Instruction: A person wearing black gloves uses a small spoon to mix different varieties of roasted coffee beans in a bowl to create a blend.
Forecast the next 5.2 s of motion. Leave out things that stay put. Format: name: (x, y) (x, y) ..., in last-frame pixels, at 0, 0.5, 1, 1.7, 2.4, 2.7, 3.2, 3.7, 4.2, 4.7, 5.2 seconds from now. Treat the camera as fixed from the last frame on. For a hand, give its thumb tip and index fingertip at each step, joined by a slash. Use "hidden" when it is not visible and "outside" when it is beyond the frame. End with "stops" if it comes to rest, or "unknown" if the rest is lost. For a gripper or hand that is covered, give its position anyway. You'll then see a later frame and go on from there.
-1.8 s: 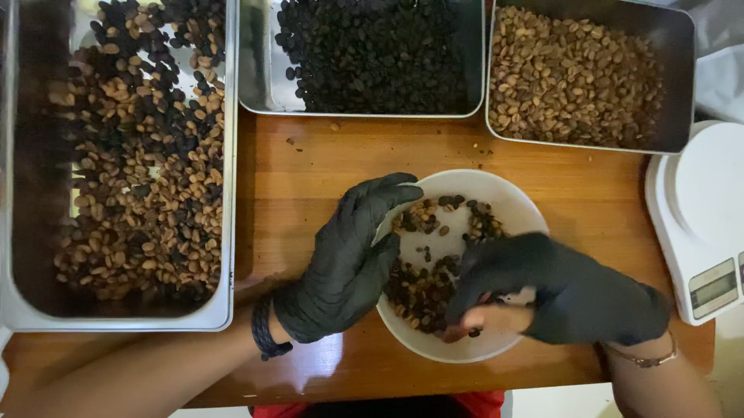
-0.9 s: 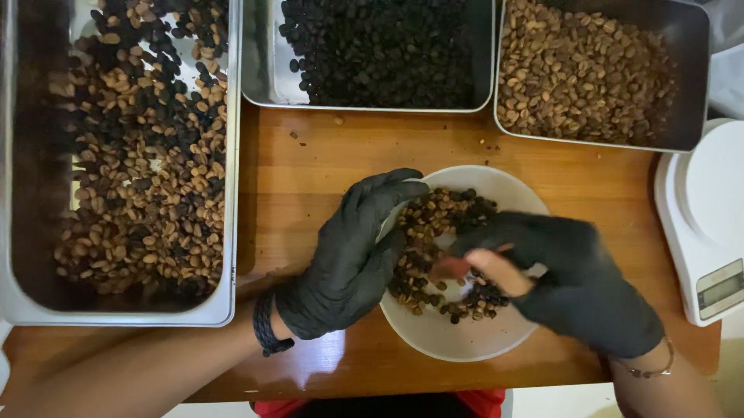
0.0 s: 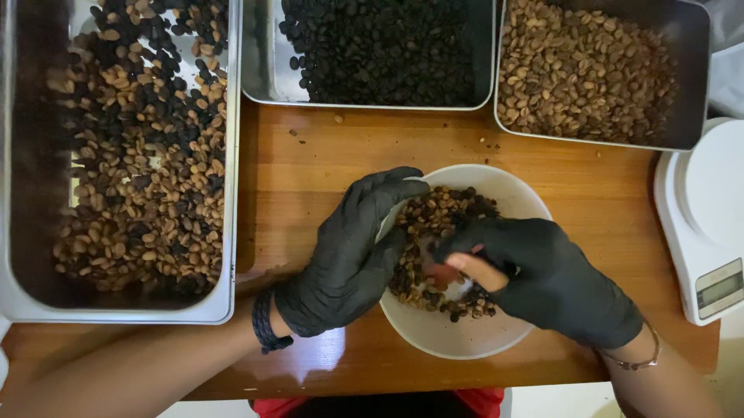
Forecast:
small red spoon: (449, 269) (474, 248) (457, 293) (619, 190) (465, 279) (459, 293) (458, 289) (453, 295) (452, 275) (450, 286) (454, 275)
right hand: (453, 259)/(447, 260) (483, 219)/(488, 245) (453, 277)/(473, 281) (682, 134)/(647, 152) (472, 262)/(466, 267) (460, 274)/(480, 281) (459, 274)/(463, 283) (458, 279)/(456, 283) (463, 265)/(457, 270) (458, 275)/(469, 284) (462, 261)/(470, 274)

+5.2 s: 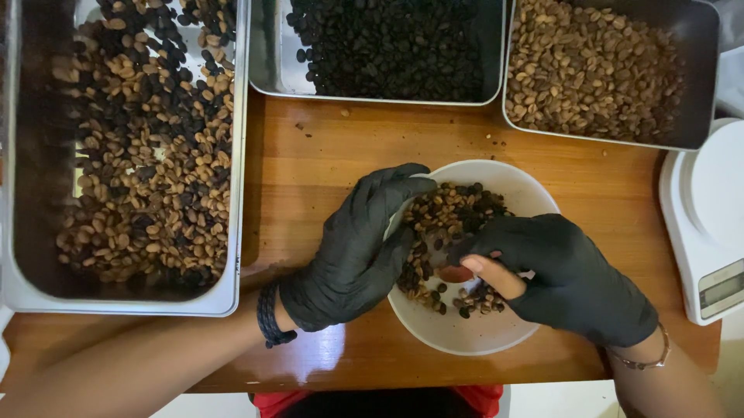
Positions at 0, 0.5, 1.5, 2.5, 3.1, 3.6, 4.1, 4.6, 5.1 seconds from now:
small red spoon: (459, 272) (456, 299) (461, 274) (466, 303) (464, 305) (484, 319) (478, 312) (483, 310) (547, 72)
right hand: (468, 258)/(475, 270) (462, 289)/(456, 290) (471, 259)/(476, 275) (465, 299)/(463, 305) (460, 290)/(466, 300) (478, 293)/(474, 313) (472, 279)/(488, 304) (485, 267)/(477, 291) (621, 47)/(652, 70)

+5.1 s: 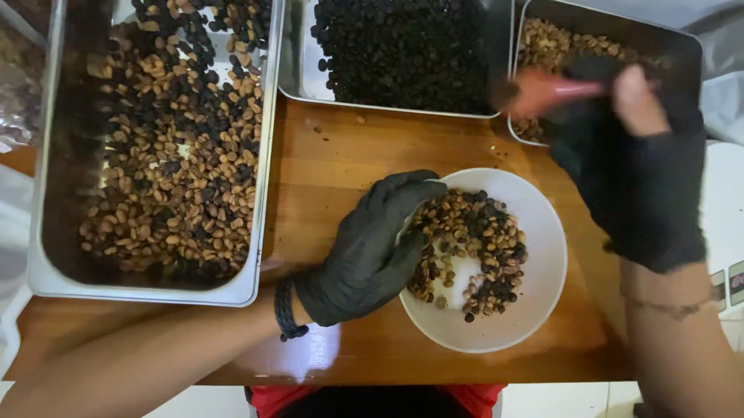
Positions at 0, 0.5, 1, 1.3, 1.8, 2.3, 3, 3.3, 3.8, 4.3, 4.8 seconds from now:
small red spoon: (551, 91) (452, 278) (438, 280) (442, 291) (485, 239) (476, 181) (432, 259) (439, 257) (500, 87) (472, 176) (432, 223)
left hand: (409, 239)/(440, 190) (395, 231)/(427, 178) (406, 241)/(430, 178) (403, 241)/(433, 181) (408, 226)/(428, 178) (411, 218)/(427, 177) (411, 218)/(429, 178) (408, 217)/(430, 177) (411, 222)/(430, 180) (395, 209)/(414, 168) (398, 205)/(423, 173)
right hand: (616, 72)/(643, 93) (443, 241)/(477, 267) (437, 257)/(451, 270) (444, 262)/(465, 280) (503, 186)/(487, 219) (547, 168)/(511, 169) (462, 231)/(456, 254) (471, 219)/(465, 248) (564, 80)/(544, 84) (532, 156)/(514, 169) (468, 215)/(455, 213)

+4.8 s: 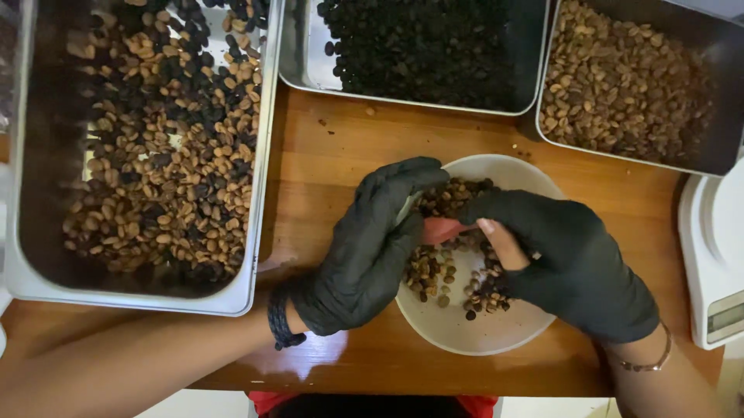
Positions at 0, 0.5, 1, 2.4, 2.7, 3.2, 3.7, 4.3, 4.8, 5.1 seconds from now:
small red spoon: (445, 229) (442, 277) (457, 275) (473, 269) (471, 272) (439, 270) (434, 272) (447, 302) (472, 282) (471, 272)
right hand: (485, 223)/(471, 219) (475, 255)/(462, 257) (494, 246)/(480, 246) (508, 249)/(499, 253) (506, 248)/(493, 250) (475, 258)/(466, 262) (471, 253)/(456, 254) (479, 272)/(479, 284) (500, 259)/(489, 264) (499, 252)/(487, 256)

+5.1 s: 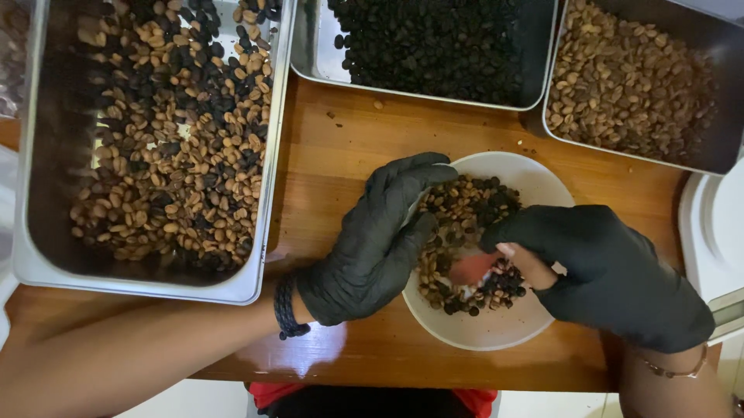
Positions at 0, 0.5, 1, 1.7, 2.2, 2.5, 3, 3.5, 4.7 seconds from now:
small red spoon: (477, 266) (467, 287) (485, 282) (471, 293) (465, 284) (462, 291) (461, 302) (505, 240) (468, 253)
right hand: (504, 246)/(492, 250) (490, 265)/(482, 267) (507, 260)/(497, 268) (493, 264)/(483, 275) (487, 268)/(480, 274) (488, 272)/(476, 270) (487, 270)/(475, 282) (557, 206)/(537, 208) (490, 242)/(488, 244)

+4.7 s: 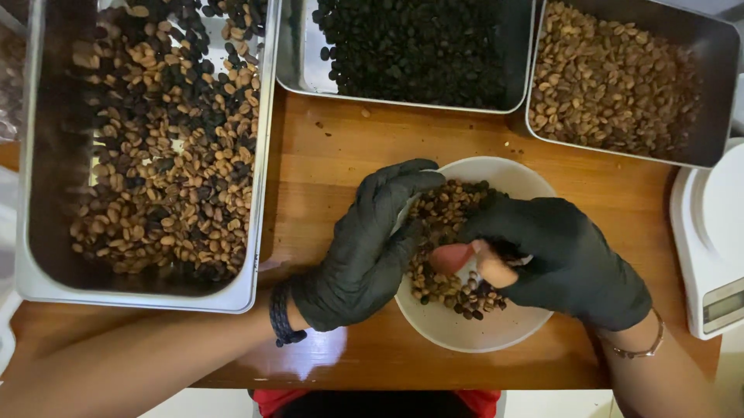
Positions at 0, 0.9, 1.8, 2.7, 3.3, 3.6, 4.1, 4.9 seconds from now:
small red spoon: (456, 255) (484, 228) (448, 268) (441, 263) (434, 269) (434, 281) (446, 298) (498, 227)
right hand: (477, 244)/(475, 246) (521, 203)/(511, 200) (470, 259)/(474, 266) (467, 246)/(461, 251) (461, 254)/(454, 257) (460, 264)/(450, 262) (462, 272)/(458, 278) (535, 201)/(503, 198)

